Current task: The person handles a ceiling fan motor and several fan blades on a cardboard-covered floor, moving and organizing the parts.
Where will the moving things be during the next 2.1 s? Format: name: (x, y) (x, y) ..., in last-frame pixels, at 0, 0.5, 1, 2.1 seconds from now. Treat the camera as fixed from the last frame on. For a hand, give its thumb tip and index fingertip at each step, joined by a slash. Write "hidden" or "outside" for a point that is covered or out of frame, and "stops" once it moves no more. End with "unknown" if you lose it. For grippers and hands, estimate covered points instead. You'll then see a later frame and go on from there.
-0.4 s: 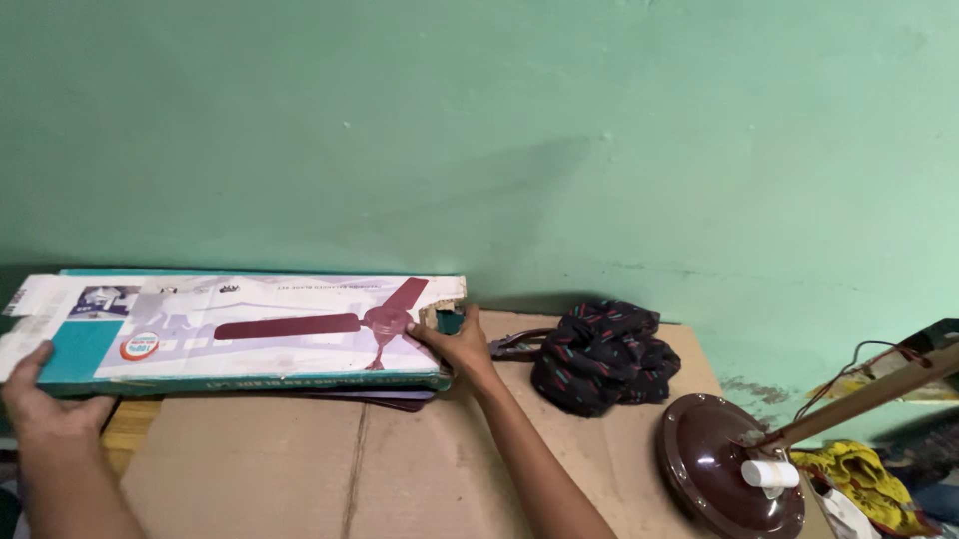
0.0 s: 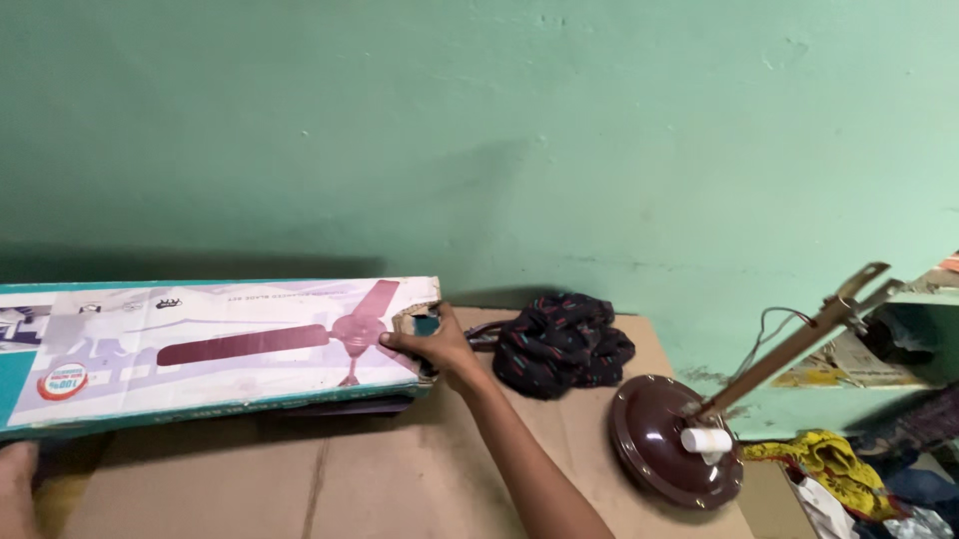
white and teal ceiling fan box: (195, 352) (322, 415) (329, 399) (347, 409)
stack of maroon fan blades: (337, 410) (439, 500) (433, 495) (473, 478)
left hand: (13, 397)/(9, 387) (149, 428)/(143, 424) (174, 413)/(167, 400) (481, 420)/(470, 377)
right hand: (388, 340)/(422, 302) (512, 408)/(546, 377) outside/(511, 435) (710, 357)/(698, 372)

